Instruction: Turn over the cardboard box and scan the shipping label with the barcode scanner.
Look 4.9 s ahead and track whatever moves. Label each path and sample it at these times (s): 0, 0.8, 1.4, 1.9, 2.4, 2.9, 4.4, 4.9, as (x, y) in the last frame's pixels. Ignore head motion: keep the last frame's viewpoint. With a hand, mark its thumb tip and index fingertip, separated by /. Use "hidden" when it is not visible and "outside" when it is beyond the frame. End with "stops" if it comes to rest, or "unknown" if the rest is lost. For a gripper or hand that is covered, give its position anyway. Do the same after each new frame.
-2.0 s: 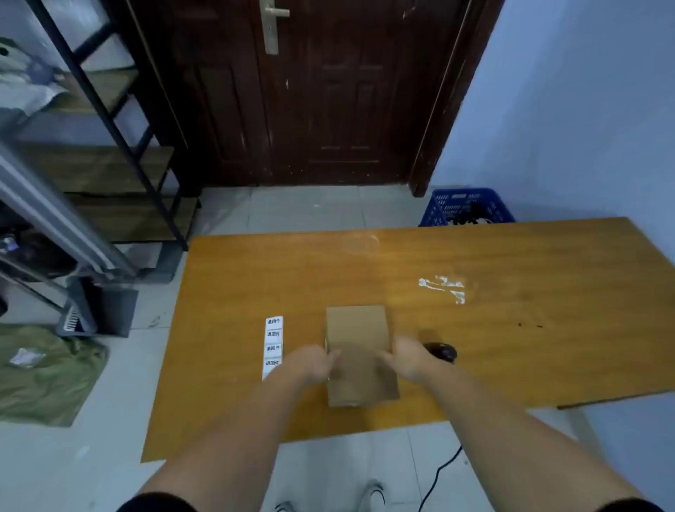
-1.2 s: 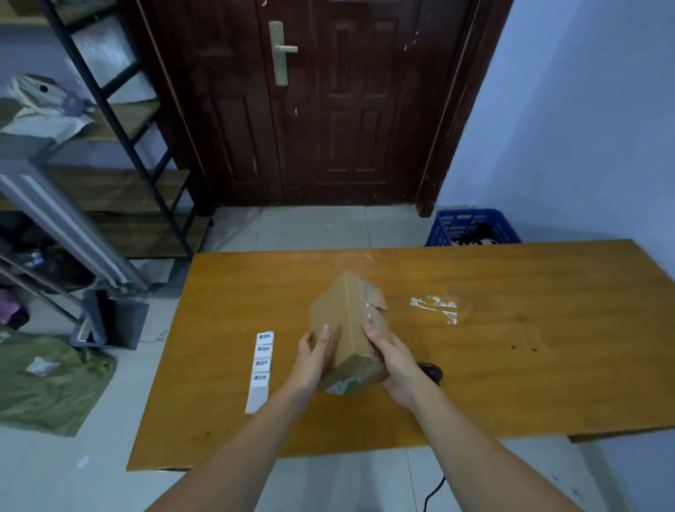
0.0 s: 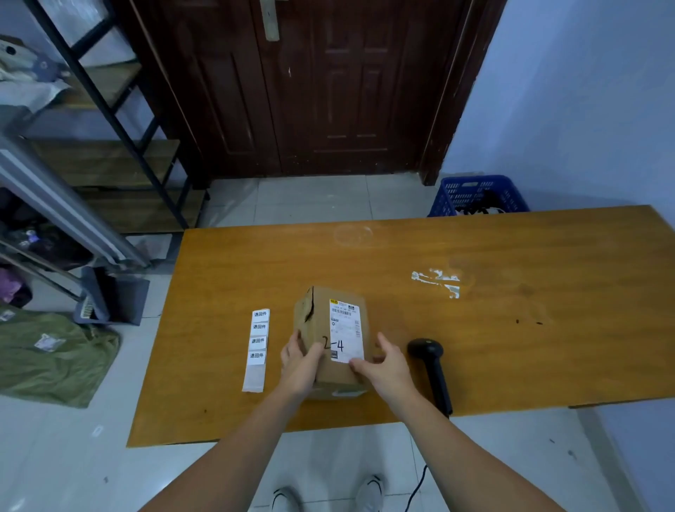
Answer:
cardboard box: (333, 340) (340, 349) stops
black barcode scanner: (431, 366) (431, 366) (429, 360) (399, 339) (370, 342) (379, 342) (417, 354) (429, 364)
left hand: (323, 344)/(298, 328) (321, 353)/(314, 351) (328, 370)/(311, 368) (329, 371)/(313, 373) stops
right hand: (351, 360)/(379, 331) (353, 373)/(366, 347) (419, 378)/(430, 374) (391, 351)/(394, 350) (362, 354)/(369, 362) (373, 355)/(379, 366) (406, 362)/(411, 365) (424, 374)/(433, 386)

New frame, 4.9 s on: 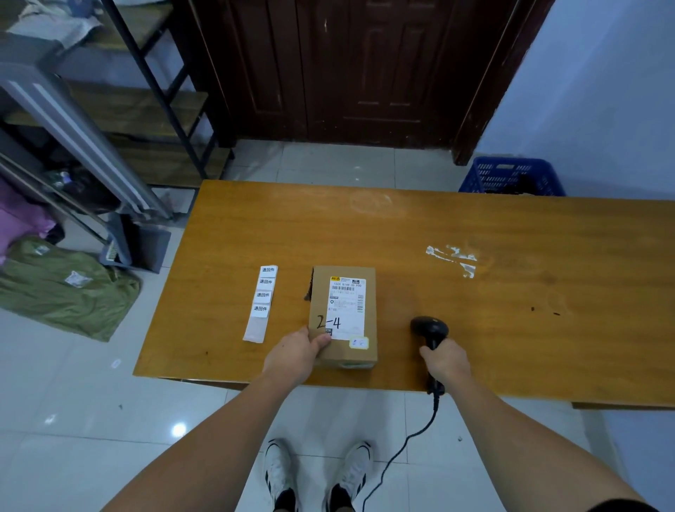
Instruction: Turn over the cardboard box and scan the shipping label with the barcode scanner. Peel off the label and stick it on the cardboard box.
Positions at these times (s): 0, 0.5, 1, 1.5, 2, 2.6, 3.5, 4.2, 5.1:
small white sticker label: (259, 309) (259, 309) (259, 309) (259, 309) (259, 309) (260, 304) (298, 283) (362, 276) (363, 270)
left hand: (327, 332)/(310, 334) (302, 315)/(292, 294) (239, 324)/(236, 300) (234, 322)/(237, 311) (257, 329)/(259, 293) (257, 330)/(259, 294) (287, 278)/(287, 292) (356, 274)/(350, 283) (354, 267)/(349, 285)
right hand: (425, 348)/(432, 360) (398, 291)/(419, 267) (269, 320)/(279, 288) (251, 323)/(258, 316) (266, 314)/(268, 312) (266, 307)/(264, 302) (305, 290)/(306, 291) (366, 277)/(370, 281) (367, 269)/(371, 272)

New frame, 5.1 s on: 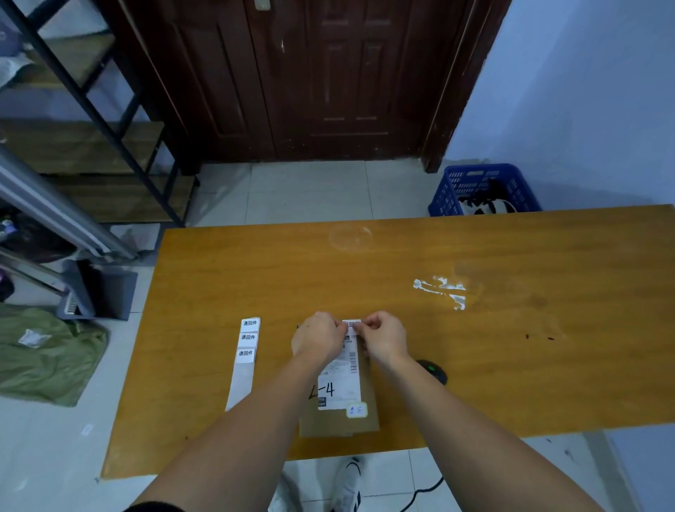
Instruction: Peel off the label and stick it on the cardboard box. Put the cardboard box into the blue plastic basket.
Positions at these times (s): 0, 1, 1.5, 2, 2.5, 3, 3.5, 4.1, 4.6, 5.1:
cardboard box: (339, 380) (339, 380) (339, 380) (339, 380) (335, 380) (228, 300) outside hidden hidden hidden
small white sticker label: (351, 325) (348, 326) (350, 327) (351, 328) (351, 328) (247, 212) outside hidden hidden hidden
left hand: (341, 322)/(338, 343) (343, 316)/(332, 320) (349, 329)/(332, 318) (322, 311)/(310, 319) (330, 379)/(322, 385) (202, 305)/(213, 314) unknown
right hand: (355, 323)/(360, 327) (354, 317)/(359, 318) (350, 324)/(359, 322) (363, 324)/(370, 318) (349, 387)/(358, 382) (246, 308)/(260, 289) outside unknown

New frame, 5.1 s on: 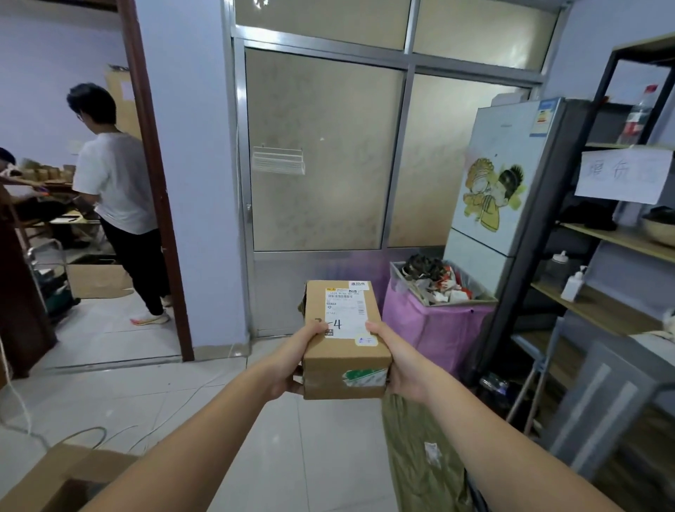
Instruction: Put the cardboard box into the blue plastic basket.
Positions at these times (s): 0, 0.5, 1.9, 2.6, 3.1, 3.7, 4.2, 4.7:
cardboard box: (345, 338) (324, 289) (320, 233) (332, 228) (344, 234) (351, 262) (349, 314) (346, 328)
small white sticker label: (359, 285) (333, 254) (328, 219) (345, 221) (358, 231) (362, 262) (355, 313) (348, 323)
left hand: (328, 324)/(331, 342) (310, 277)/(313, 293) (313, 227)/(314, 239) (327, 222)/(331, 232) (339, 227)/(342, 237) (346, 257)/(344, 266) (345, 312)/(344, 317) (342, 330)/(341, 333)
right hand: (363, 323)/(354, 338) (336, 280)/(331, 295) (327, 230)/(326, 240) (338, 227)/(336, 237) (349, 234)/(348, 244) (355, 263)/(357, 273) (353, 317)/(356, 324) (351, 331)/(355, 335)

